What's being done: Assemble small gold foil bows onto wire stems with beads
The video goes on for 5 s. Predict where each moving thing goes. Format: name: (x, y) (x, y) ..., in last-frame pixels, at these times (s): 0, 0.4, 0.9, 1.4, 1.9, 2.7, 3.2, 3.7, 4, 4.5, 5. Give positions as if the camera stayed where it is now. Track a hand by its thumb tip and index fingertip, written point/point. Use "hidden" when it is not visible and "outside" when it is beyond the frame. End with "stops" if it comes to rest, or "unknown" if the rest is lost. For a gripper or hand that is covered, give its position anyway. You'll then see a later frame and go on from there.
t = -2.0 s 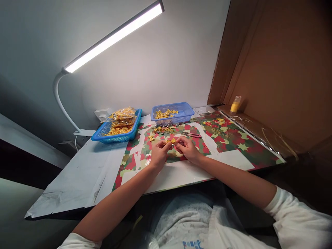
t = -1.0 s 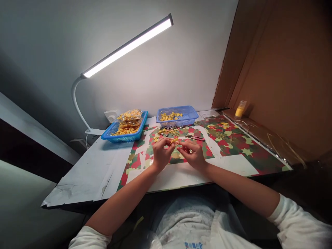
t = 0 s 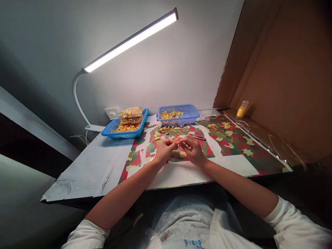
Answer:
gold foil bow cluster on thin wire: (176, 141) (174, 140) (170, 140) (172, 137) (178, 140) stops
left hand: (179, 142)/(176, 147) (176, 140)/(173, 144) (172, 138)/(170, 142) (174, 139)/(172, 141) (179, 143)/(177, 142) (179, 145)/(178, 144) stops
right hand: (181, 143)/(178, 146) (208, 124)/(207, 127) (226, 117)/(226, 124) (218, 120)/(217, 124) (200, 130)/(200, 129) (182, 146)/(184, 149) stops

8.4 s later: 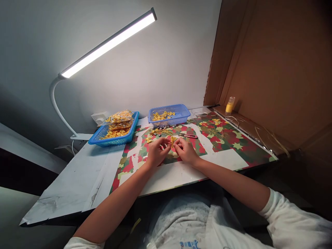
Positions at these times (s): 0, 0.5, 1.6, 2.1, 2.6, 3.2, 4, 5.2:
gold foil bow cluster on thin wire: (173, 141) (173, 141) (172, 142) (173, 141) (172, 141) (171, 148) (175, 148) (170, 149)
left hand: (171, 144)/(170, 144) (170, 144)/(169, 146) (170, 143)/(170, 146) (172, 143)/(172, 145) (172, 143)/(169, 147) (171, 148)/(172, 150) (171, 148)/(172, 149) (161, 143)/(167, 136)
right hand: (173, 144)/(175, 147) (173, 145)/(175, 147) (173, 145)/(174, 151) (174, 145)/(173, 151) (177, 141)/(176, 144) (173, 144)/(173, 148) (184, 131)/(184, 132) (183, 111)/(182, 112)

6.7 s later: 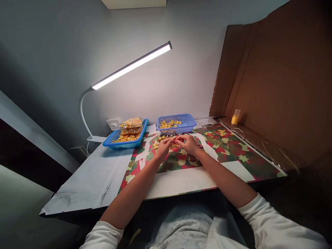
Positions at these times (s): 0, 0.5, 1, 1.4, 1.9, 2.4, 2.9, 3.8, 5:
left hand: (175, 139)/(177, 143) (176, 141)/(179, 145) (177, 142)/(180, 144) (181, 149)/(181, 151) (180, 149)/(180, 150) (179, 150)/(177, 152) (179, 151)/(177, 153) (178, 141)/(177, 143) (178, 140)/(177, 144)
right hand: (176, 141)/(174, 144) (174, 142)/(171, 140) (175, 142)/(174, 144) (180, 142)/(181, 143) (182, 137)/(186, 138) (178, 141)/(181, 142) (179, 143)/(181, 144) (180, 141)/(182, 142) (181, 139)/(183, 140)

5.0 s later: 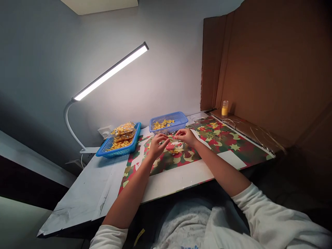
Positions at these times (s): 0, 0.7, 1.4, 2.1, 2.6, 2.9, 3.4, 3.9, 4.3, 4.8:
gold foil bow cluster on thin wire: (176, 149) (176, 149) (175, 150) (175, 151) (169, 156) stops
left hand: (170, 140)/(171, 144) (177, 139)/(176, 143) (177, 140)/(177, 145) (176, 138)/(176, 142) (174, 136)/(174, 140) (171, 135)/(172, 138) (161, 129)/(163, 131) (163, 143)/(163, 141) (170, 149)/(165, 154) (169, 144)/(162, 149)
right hand: (174, 137)/(175, 138) (177, 136)/(181, 139) (178, 151)/(179, 151) (175, 145)/(174, 146) (173, 148)/(172, 149) (173, 149)/(173, 152) (173, 151)/(173, 153) stops

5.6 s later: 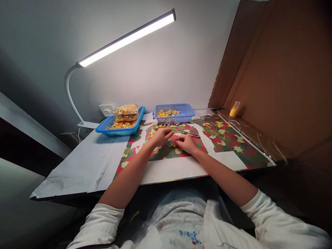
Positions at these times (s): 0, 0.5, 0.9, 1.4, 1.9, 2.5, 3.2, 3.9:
left hand: (173, 133)/(166, 136) (174, 132)/(168, 136) (173, 130)/(170, 136) (172, 127)/(168, 134) stops
right hand: (175, 142)/(173, 143) (175, 142)/(174, 144) (174, 142)/(174, 144) (174, 143)/(174, 144) (175, 143)/(174, 145) (176, 144)/(177, 146) (187, 132)/(186, 134) (188, 133)/(189, 135)

